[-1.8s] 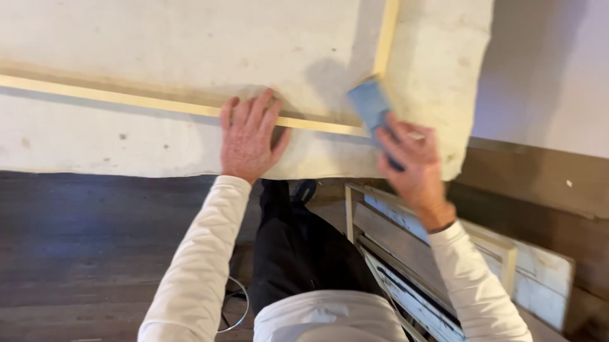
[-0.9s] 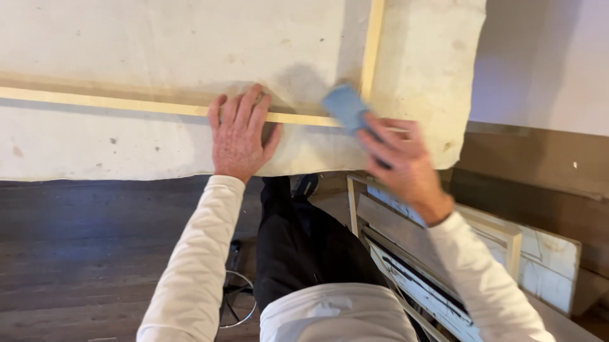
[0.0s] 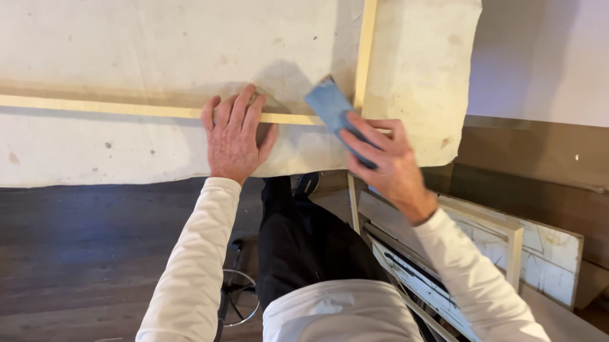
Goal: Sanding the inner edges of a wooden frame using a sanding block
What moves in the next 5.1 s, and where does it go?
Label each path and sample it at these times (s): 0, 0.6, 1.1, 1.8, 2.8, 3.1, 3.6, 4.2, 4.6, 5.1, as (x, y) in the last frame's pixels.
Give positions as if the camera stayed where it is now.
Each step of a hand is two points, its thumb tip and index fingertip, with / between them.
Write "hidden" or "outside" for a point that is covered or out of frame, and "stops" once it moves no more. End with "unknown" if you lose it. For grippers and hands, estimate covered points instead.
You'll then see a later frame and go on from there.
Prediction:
blue sanding block: (343, 120) (340, 112) (366, 91) (356, 85) (335, 92) (337, 92) (367, 101) (343, 132) (367, 96) (341, 141)
light wooden rectangular frame: (183, 112) (182, 112) (181, 111) (181, 113) (180, 113) (183, 114) (181, 112) (184, 113) (190, 111) (202, 103)
left hand: (274, 122)/(263, 97) (273, 121)/(263, 96) (274, 122)/(262, 96) (274, 123)/(262, 97) (273, 122)/(260, 97) (273, 122)/(261, 98) (274, 123)/(261, 96) (274, 122)/(262, 95) (275, 120)/(263, 95) (281, 113)/(272, 80)
right hand: (351, 151)/(339, 134) (348, 147)/(337, 130) (369, 119)/(361, 100) (358, 116)/(350, 95) (335, 125)/(327, 107) (340, 127)/(332, 107) (370, 131)/(365, 112) (357, 154)/(346, 139) (373, 121)/(366, 106) (358, 168)/(347, 160)

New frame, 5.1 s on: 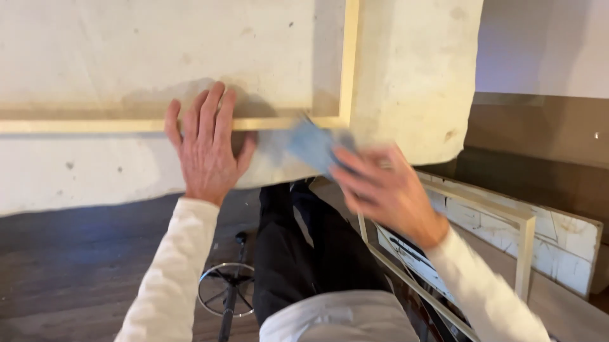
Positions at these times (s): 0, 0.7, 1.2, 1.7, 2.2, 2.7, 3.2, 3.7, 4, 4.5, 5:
blue sanding block: (322, 154) (376, 230) (379, 238) (407, 234) (331, 85) (326, 89) (314, 89) (313, 80) (311, 78) (324, 108) (306, 65)
light wooden rectangular frame: (152, 125) (167, 110) (184, 111) (177, 119) (183, 124) (168, 124) (159, 124) (156, 127) (155, 127) (160, 127) (161, 127)
left hand: (251, 125)/(234, 91) (319, 130)/(335, 111) (322, 124)/(337, 110) (328, 126)/(339, 110) (275, 121)/(260, 97) (266, 121)/(253, 97) (262, 120)/(254, 97) (260, 123)/(256, 101) (264, 125)/(258, 102) (274, 129)/(238, 91) (272, 127)/(227, 94)
right hand: (343, 184)/(330, 176) (381, 251)/(383, 231) (392, 264)/(397, 238) (427, 248)/(409, 226) (338, 126)/(332, 110) (335, 134)/(328, 111) (326, 138)/(317, 114) (332, 130)/(319, 104) (343, 133)/(317, 102) (349, 156)/(334, 130) (339, 113)/(320, 92)

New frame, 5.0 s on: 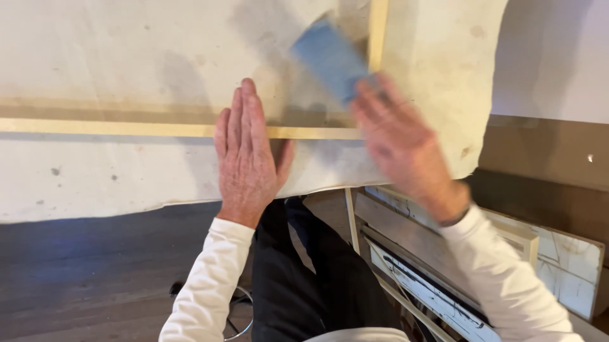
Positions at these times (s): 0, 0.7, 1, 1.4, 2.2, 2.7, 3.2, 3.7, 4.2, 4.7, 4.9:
blue sanding block: (341, 70) (319, 107) (338, 73) (323, 115) (362, 116) (338, 97) (372, 109) (337, 117) (375, 88) (346, 107) (367, 70)
left hand: (296, 135)/(253, 97) (290, 134)/(253, 99) (295, 137)/(250, 99) (286, 135)/(254, 101) (290, 136)/(256, 101) (286, 134)/(258, 99) (291, 136)/(265, 99) (283, 132)/(265, 97) (283, 134)/(266, 97) (276, 134)/(263, 96) (285, 133)/(264, 95)
right hand: (371, 123)/(355, 100) (395, 161)/(360, 110) (373, 130)/(354, 99) (360, 164)/(344, 140) (392, 160)/(378, 139) (350, 150)/(353, 122) (379, 152)/(379, 131) (353, 154)/(340, 150) (365, 128)/(371, 109) (346, 155)/(347, 134) (362, 121)/(367, 91)

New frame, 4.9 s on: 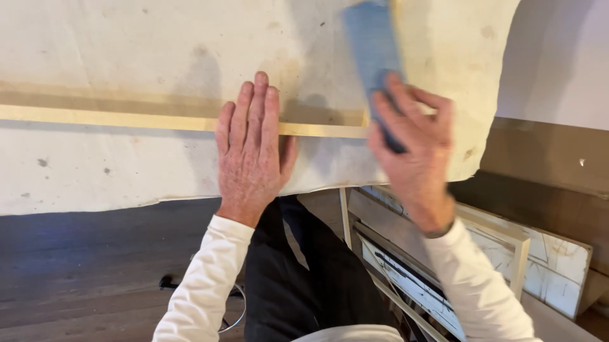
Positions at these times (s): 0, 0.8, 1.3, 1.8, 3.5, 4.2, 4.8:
blue sanding block: (379, 68) (350, 123) (468, 194) (452, 225) (485, 202) (450, 194) (344, 117)
light wooden rectangular frame: (179, 123) (172, 119) (181, 120) (213, 105) outside (168, 150) (145, 156)
left hand: (290, 130)/(271, 90) (293, 131)/(269, 91) (306, 160)/(304, 133) (353, 136)/(372, 121) (367, 170)/(413, 139) (319, 153)/(356, 136) (244, 154)/(213, 133)
right hand: (371, 121)/(379, 90) (363, 160)/(357, 147) (449, 226)/(468, 204) (448, 254)/(455, 233) (474, 243)/(472, 222) (478, 214)/(454, 176) (358, 172)/(351, 156)

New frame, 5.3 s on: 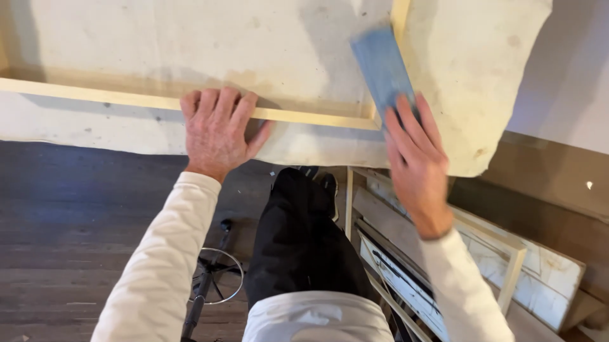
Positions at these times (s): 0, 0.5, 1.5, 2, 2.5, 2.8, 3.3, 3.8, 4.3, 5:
blue sanding block: (388, 84) (365, 105) (389, 95) (351, 110) (388, 89) (387, 91) (356, 119) (367, 88) (364, 119) (452, 207)
light wooden rectangular frame: (186, 105) (181, 105) (170, 102) (174, 108) (180, 108) (176, 107) (176, 107) (175, 104) (171, 101) (200, 102)
right hand: (383, 135)/(375, 115) (375, 146)/(371, 127) (384, 137)/(380, 121) (367, 148)/(359, 133) (378, 132)/(376, 114) (379, 134)/(376, 117) (369, 155)/(363, 141) (375, 138)/(367, 123) (376, 156)/(369, 141) (466, 226)/(438, 189)

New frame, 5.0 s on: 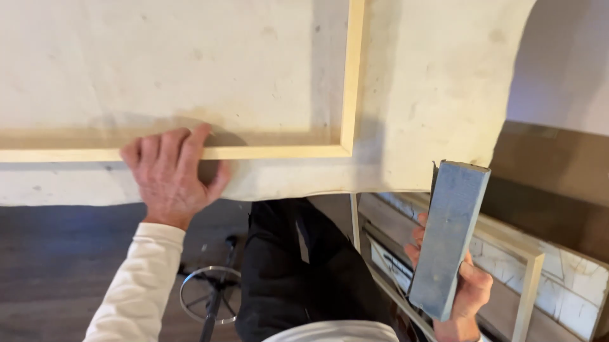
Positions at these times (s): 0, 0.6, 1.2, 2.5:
blue sanding block: (449, 239) (396, 184) (342, 150) (359, 141)
light wooden rectangular frame: (147, 154) (160, 155) (130, 157) (124, 162)
left hand: (232, 159)/(204, 130) (236, 160)/(211, 129) (226, 160)/(201, 137) (225, 164)/(200, 144)
right hand: (467, 264)/(433, 216) (392, 214)/(405, 182) (353, 184)/(344, 163) (357, 179)/(351, 159)

